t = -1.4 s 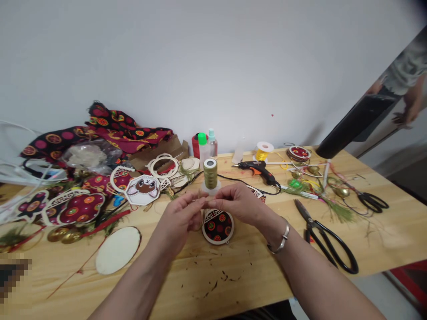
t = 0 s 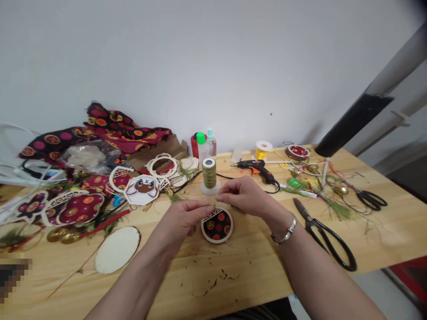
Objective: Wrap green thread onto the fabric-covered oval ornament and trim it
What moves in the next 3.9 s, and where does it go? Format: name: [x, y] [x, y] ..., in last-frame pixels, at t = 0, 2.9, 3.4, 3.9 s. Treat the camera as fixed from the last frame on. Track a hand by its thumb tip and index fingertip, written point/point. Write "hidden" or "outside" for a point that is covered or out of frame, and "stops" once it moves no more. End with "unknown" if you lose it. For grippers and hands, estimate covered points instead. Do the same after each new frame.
green thread strands: [214, 204] [207, 201] [206, 200] [203, 199]
left hand: [216, 207]/[215, 209] [209, 200]/[210, 202] [207, 198]/[207, 201] [203, 196]/[204, 201]

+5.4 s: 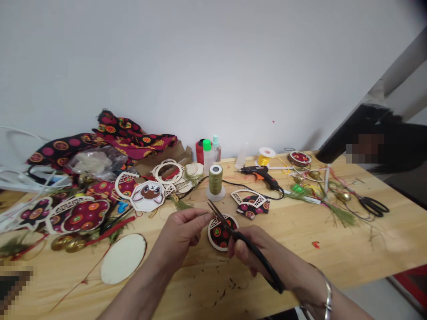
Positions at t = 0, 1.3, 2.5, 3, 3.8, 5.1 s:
green thread strands: [213, 214] [206, 207] [207, 205] [206, 206] [210, 208] [208, 210]
large black scissors: [242, 243] [261, 279] [311, 232] stops
left hand: [213, 214]/[214, 216] [205, 205]/[204, 208] [207, 206]/[206, 209] [207, 205]/[206, 209] [209, 206]/[211, 212] [206, 204]/[204, 214]
right hand: [231, 246]/[236, 259] outside/[284, 299] [253, 267]/[253, 270] [243, 251]/[244, 264] [218, 208]/[218, 215] [211, 212]/[210, 217]

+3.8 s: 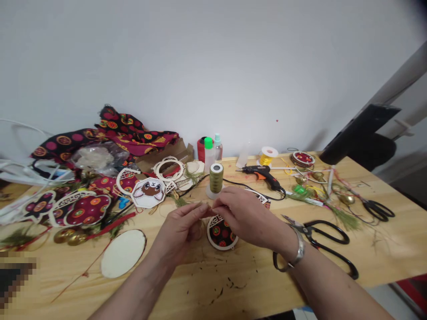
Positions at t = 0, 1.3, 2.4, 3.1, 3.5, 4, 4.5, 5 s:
green thread strands: [210, 207] [207, 209] [210, 210] [211, 208] [209, 209] [208, 209] [208, 206] [219, 201]
left hand: [209, 204]/[211, 210] [206, 203]/[204, 213] [212, 208]/[210, 217] [213, 210]/[212, 218] [213, 209]/[211, 219] [213, 210]/[210, 220] [208, 206]/[212, 213] [199, 200]/[206, 202]
right hand: [217, 207]/[218, 214] [211, 211]/[210, 216] [215, 208]/[216, 213] [218, 200]/[216, 206] [210, 211]/[208, 211] [208, 210]/[210, 212] [208, 205]/[213, 211] [221, 190]/[224, 197]

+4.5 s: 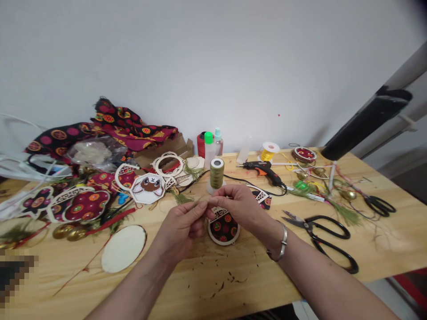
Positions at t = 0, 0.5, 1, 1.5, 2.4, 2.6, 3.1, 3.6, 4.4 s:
green thread strands: [209, 201] [220, 196] [222, 199] [218, 206] [225, 194] [226, 191] [204, 196] [202, 205] [202, 200]
left hand: [209, 202]/[213, 209] [199, 196]/[207, 198] [195, 197]/[197, 181] [214, 212]/[217, 203] [219, 217]/[221, 220] [216, 212]/[219, 212] [205, 201]/[207, 197] [200, 198]/[200, 195] [206, 200]/[209, 196]
right hand: [208, 200]/[214, 207] [222, 185]/[225, 192] [222, 188]/[224, 192] [217, 196]/[218, 203] [235, 172]/[236, 177] [233, 174]/[232, 179] [212, 198]/[205, 201] [232, 191]/[230, 197] [203, 212]/[198, 209]

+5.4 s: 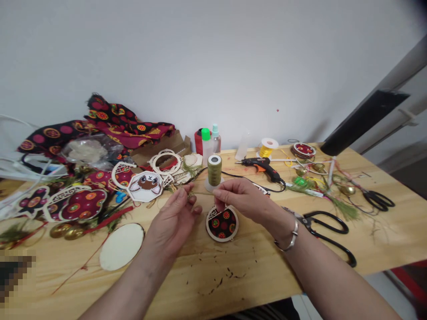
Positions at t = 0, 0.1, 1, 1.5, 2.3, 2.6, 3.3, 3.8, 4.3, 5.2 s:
green thread strands: [201, 193] [202, 192] [201, 201] [196, 200] [197, 201] [199, 197] [201, 193] [208, 200] [211, 208] [212, 205]
left hand: [188, 189]/[188, 187] [185, 188]/[186, 185] [184, 186]/[184, 186] [193, 194]/[192, 189] [191, 193]/[189, 190] [185, 187]/[185, 182] [172, 185]/[168, 178] [198, 199]/[204, 189] [213, 210]/[220, 197] [211, 207]/[216, 212]
right hand: [214, 193]/[219, 208] [216, 191]/[221, 206] [220, 206]/[226, 217] [235, 183]/[219, 176] [203, 209]/[206, 212] [213, 202]/[217, 206] [224, 191]/[226, 194] [220, 199]/[220, 209] [221, 202]/[216, 206] [219, 197]/[218, 201]

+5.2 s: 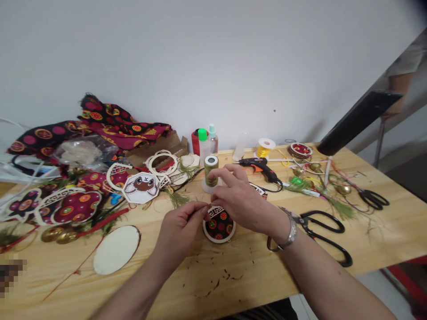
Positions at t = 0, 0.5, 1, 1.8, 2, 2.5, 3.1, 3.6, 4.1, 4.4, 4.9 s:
green thread strands: [208, 206] [208, 204] [204, 207] [201, 213] [202, 213] [199, 220] [201, 212] stops
large black scissors: [309, 223] [309, 223] [309, 224] [309, 225] [310, 225] [273, 250] [237, 236] [235, 232] [238, 231] [252, 245] [316, 228]
left hand: [208, 208]/[212, 213] [208, 206]/[212, 209] [208, 205]/[209, 203] [205, 202]/[206, 200] [205, 203]/[206, 201] [206, 204]/[207, 202] [207, 205]/[210, 206] [208, 206]/[211, 205] [208, 206]/[210, 203] [201, 200]/[202, 200] [191, 195]/[191, 194]
right hand: [216, 198]/[215, 202] [218, 192]/[214, 195] [281, 209]/[279, 213] [320, 233]/[310, 218] [321, 232]/[310, 217] [268, 262]/[269, 251] [225, 240]/[239, 246] [222, 239]/[240, 243] [226, 238]/[237, 245] [249, 260]/[262, 260] [316, 230]/[323, 239]

